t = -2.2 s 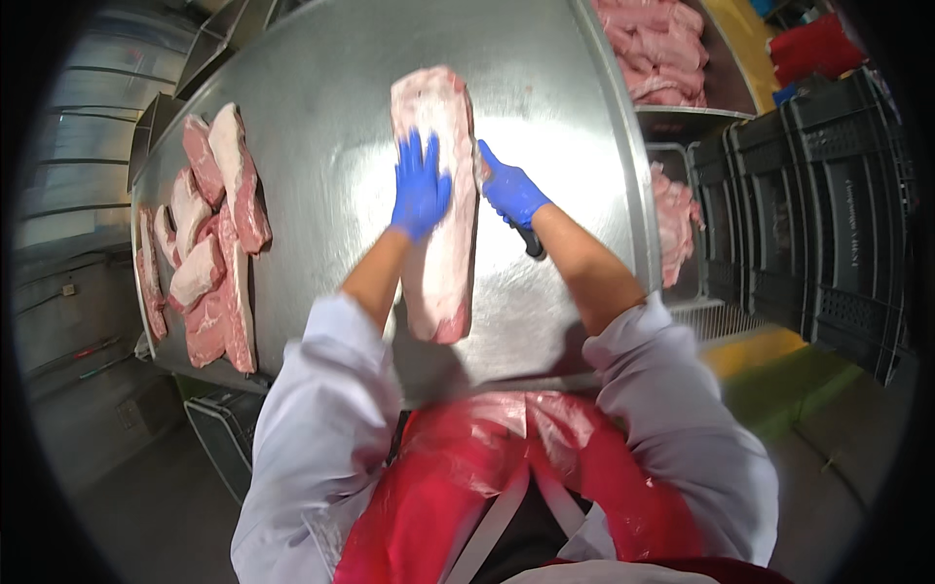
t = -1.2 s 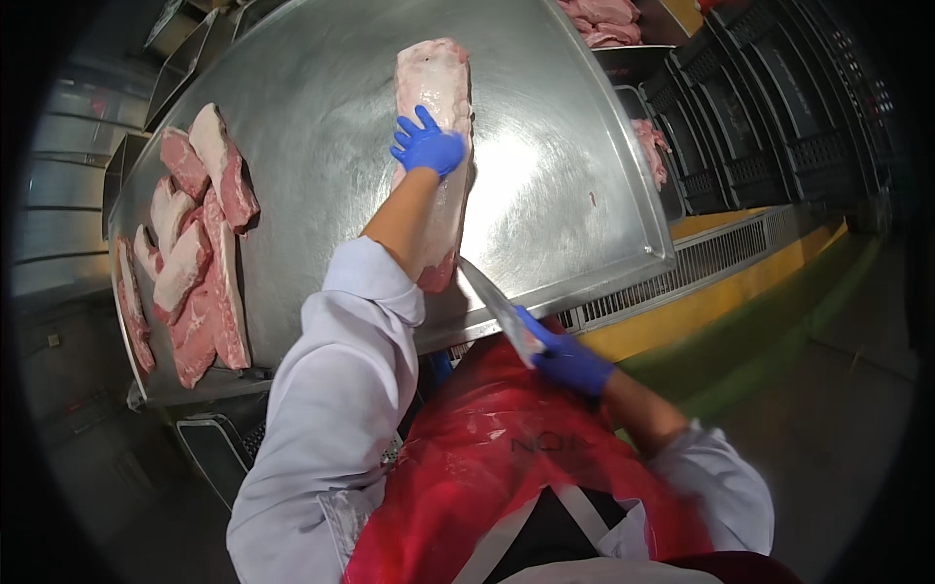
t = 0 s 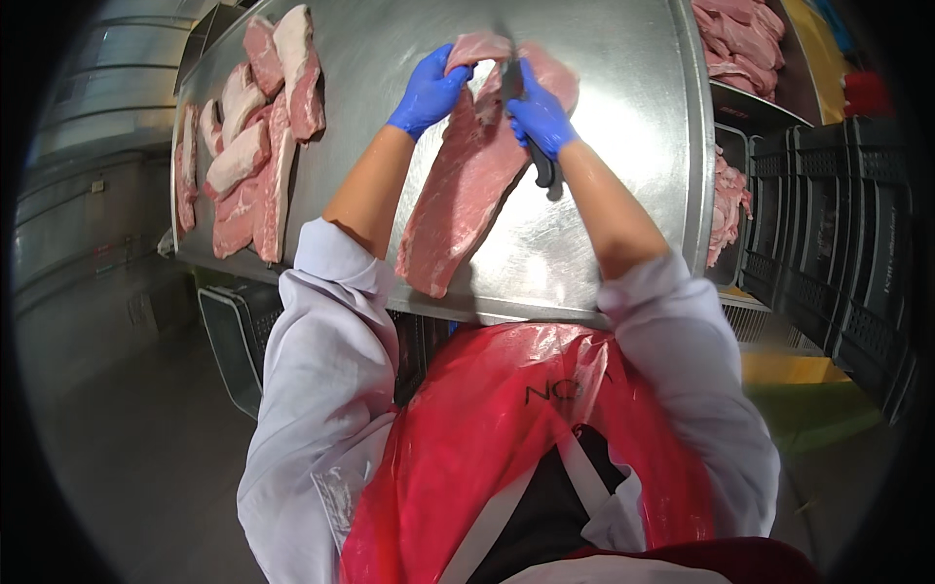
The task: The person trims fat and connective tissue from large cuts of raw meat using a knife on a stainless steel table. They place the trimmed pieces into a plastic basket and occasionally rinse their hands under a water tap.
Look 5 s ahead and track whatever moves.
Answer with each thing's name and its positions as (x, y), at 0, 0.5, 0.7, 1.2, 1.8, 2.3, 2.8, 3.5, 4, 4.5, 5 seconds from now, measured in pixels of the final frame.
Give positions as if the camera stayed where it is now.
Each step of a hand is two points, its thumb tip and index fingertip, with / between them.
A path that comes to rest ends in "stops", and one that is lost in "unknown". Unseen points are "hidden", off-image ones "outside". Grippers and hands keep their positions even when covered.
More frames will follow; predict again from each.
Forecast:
large pork loin: (479, 164) (477, 180) (477, 180) (477, 180) (477, 180) (484, 175) (490, 185) (486, 178) stops
large black-handled knife: (514, 91) (456, 254) (429, 266) (416, 252) (552, 112) (530, 98) (570, 254) (512, 110) (525, 175) (497, 156) (513, 202)
long ragged strip of pink meat: (467, 80) (365, 198) (315, 231) (200, 378) hidden hidden hidden hidden hidden hidden hidden
small bunch of fat and sinew trimmings: hidden hidden hidden hidden hidden hidden hidden hidden (478, 105) (466, 101) (426, 104)
left hand: (464, 70)/(470, 63) (331, 71)/(363, 51) (214, 135)/(232, 111) (134, 426)/(124, 410) (346, 346)/(326, 331) (448, 272)/(437, 236) (458, 224)/(438, 202) (489, 98)/(492, 109) (471, 96)/(468, 103) (460, 79)/(460, 86) (416, 72)/(418, 79)
right hand: (516, 119)/(526, 74) (483, 264)/(458, 222) (452, 285)/(431, 240) (435, 273)/(419, 222) (546, 106)/(540, 86) (530, 123)/(531, 78) (582, 264)/(584, 201) (514, 112)/(517, 84) (526, 177)/(517, 132) (506, 164)/(489, 126) (516, 201)/(495, 161)

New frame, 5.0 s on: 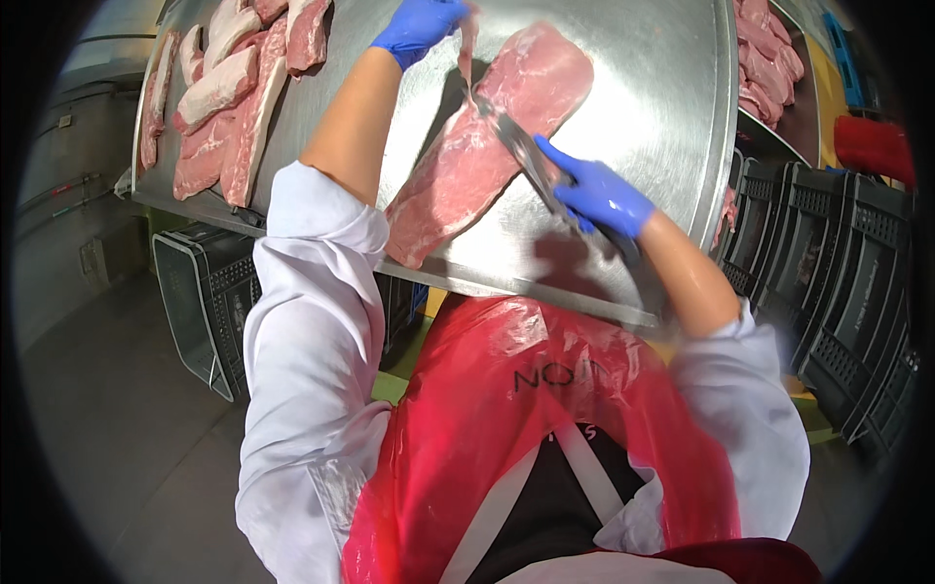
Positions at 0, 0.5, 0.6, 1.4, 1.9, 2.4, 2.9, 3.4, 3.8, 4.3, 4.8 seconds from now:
large pork loin: (489, 143) (489, 143) (489, 143) (489, 143) (489, 143) (489, 143) (489, 143) (489, 143) (478, 121) (418, 174) (443, 158)
large black-handled knife: (542, 172) (614, 162) (614, 144) (486, 137) (435, 282) (450, 126) (407, 204) (477, 328) (416, 205) (374, 252) (434, 45)
small bunch of fat and sinew trimmings: (467, 47) (376, 46) (447, 95) (477, 113) (398, 108) (374, 120) hidden hidden hidden hidden hidden
small pink meat scrap: hidden hidden hidden hidden hidden hidden hidden hidden hidden (355, 224) (304, 259)
left hand: (468, 11)/(466, 19) (386, 37)/(388, 37) (456, 87)/(443, 78) (476, 103)/(472, 109) (408, 99)/(417, 100) (366, 103)/(376, 101) (291, 282)/(292, 280) (377, 226)/(362, 212) (389, 189)/(386, 189) (343, 207)/(347, 202) (312, 267)/(295, 250)
right hand: (547, 172)/(530, 125) (620, 198)/(620, 138) (619, 173)/(630, 117) (480, 164)/(502, 119) (439, 299)/(454, 246) (446, 139)/(468, 91) (415, 235)/(419, 183) (488, 363)/(488, 309) (415, 235)/(431, 181) (390, 276)/(391, 237) (443, 70)/(434, 24)

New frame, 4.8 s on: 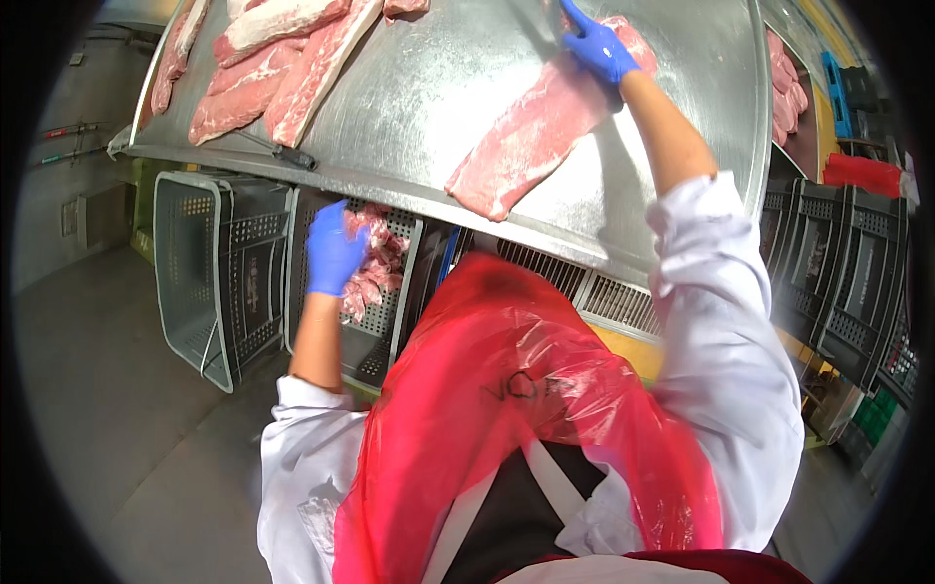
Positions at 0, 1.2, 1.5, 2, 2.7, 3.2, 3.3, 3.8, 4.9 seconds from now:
large pork loin: (548, 124) (585, 131) stops
large black-handled knife: (558, 20) (614, 77) (616, 117) (578, 71) (592, 138) (585, 120) (588, 123) (616, 131) (623, 189)
thin sliver of sinew: hidden hidden hidden (531, 82) (534, 74) (565, 45) (543, 35) hidden hidden
left hand: (369, 232)/(349, 210) (515, 191)/(496, 161) (515, 145)/(503, 139) (535, 81)/(539, 85) (540, 73)/(537, 72) (566, 52)/(565, 50) (546, 43)/(545, 45) (309, 116)/(316, 104) (547, 130)/(549, 133)
right hand: (565, 43)/(559, 3) (626, 82)/(592, 54) (627, 126)/(600, 86) (597, 101)/(585, 51) (599, 145)/(576, 107) (587, 130)/(570, 94) (597, 138)/(576, 102) (627, 150)/(605, 102) (625, 186)/(600, 151)

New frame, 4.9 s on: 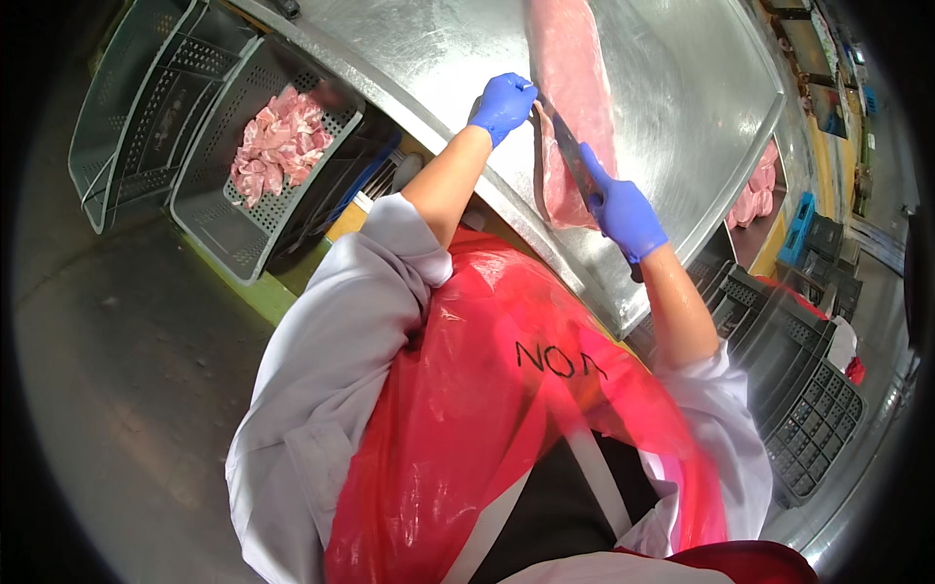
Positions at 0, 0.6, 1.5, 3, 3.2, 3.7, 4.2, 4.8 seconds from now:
large pork loin: (573, 102) (573, 102) (579, 110) (586, 95) (598, 97) (601, 96) (602, 83) (602, 68)
large black-handled knife: (583, 175) (554, 203) (653, 296) (645, 322) (654, 311) (648, 301) (653, 268) (658, 211)
left hand: (539, 91)/(538, 95) (540, 102)/(540, 100) (572, 174)/(616, 168) (543, 105)/(562, 82) (612, 178)/(624, 170) (622, 170)/(626, 166) (631, 161)/(637, 158) (649, 144)/(646, 139)
right hand: (587, 174)/(580, 131) (572, 239)/(569, 185) (630, 328)/(666, 305) (626, 337)/(655, 328) (633, 328)/(663, 317) (632, 315)/(663, 301) (642, 273)/(667, 262) (652, 209)/(674, 217)

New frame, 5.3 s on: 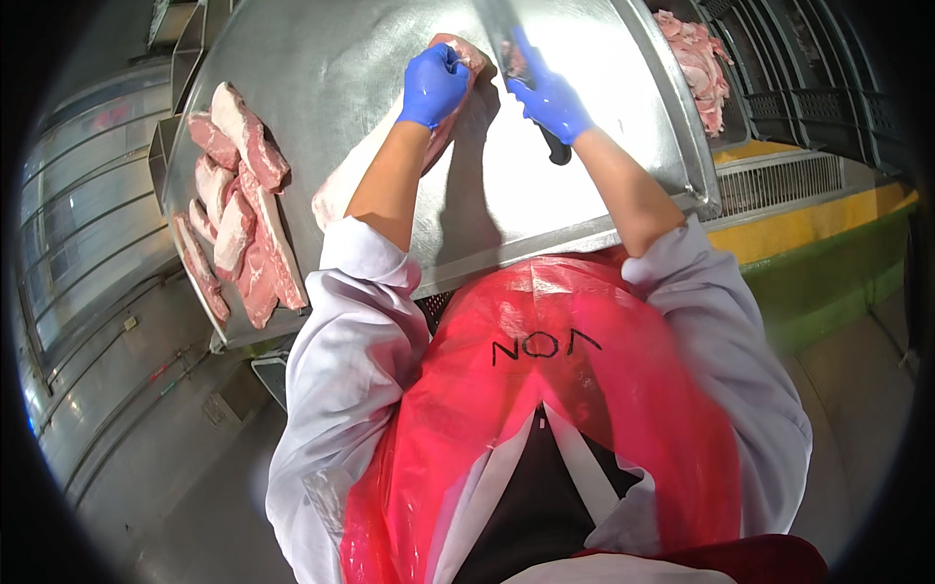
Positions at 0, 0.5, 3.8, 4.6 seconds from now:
large black-handled knife: (514, 61) (482, 72) (453, 192) (575, 134)
thin strip of fatty meat: hidden (458, 62) (197, 299) (698, 32)
left hand: (462, 64)/(456, 64) (457, 60)/(453, 64) (66, 299)/(63, 293) outside
right hand: (514, 85)/(520, 35) (502, 89)/(481, 48) (469, 214)/(457, 163) (577, 168)/(585, 118)

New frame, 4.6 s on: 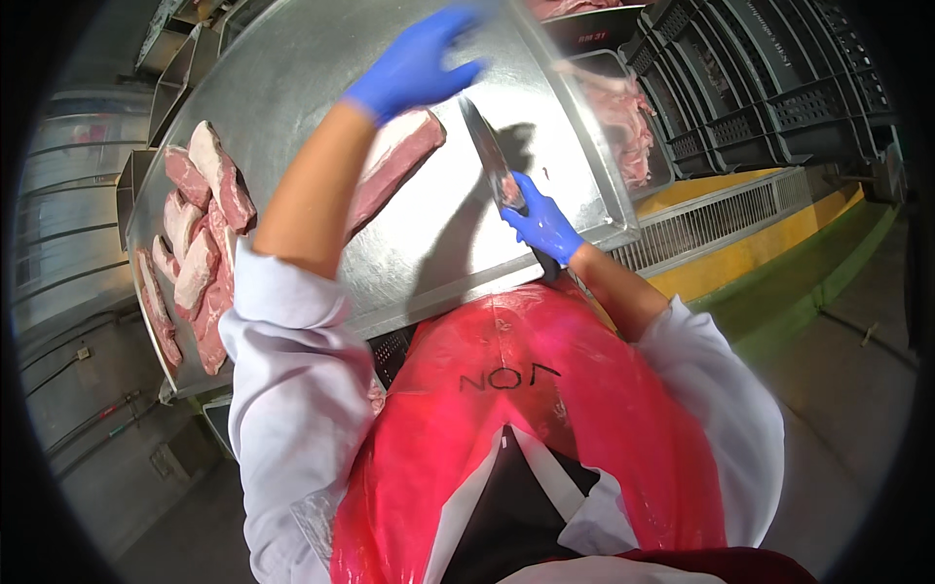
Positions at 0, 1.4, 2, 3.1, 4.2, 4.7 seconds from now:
large pork loin: (380, 166) (371, 196) (360, 189) (353, 195) stops
large black-handled knife: (503, 184) (381, 251) (466, 278) (368, 230) (334, 307) (354, 246)
left hand: (484, 63)/(485, 22) (321, 264)/(312, 250) (364, 243)/(344, 226) (345, 216)/(343, 224) (270, 235)/(263, 237) (538, 166)/(524, 114)
right hand: (504, 212)/(511, 171) (379, 268)/(384, 221) (473, 302)/(465, 251) (373, 252)/(358, 214) (340, 318)/(319, 294) (376, 249)/(342, 232)

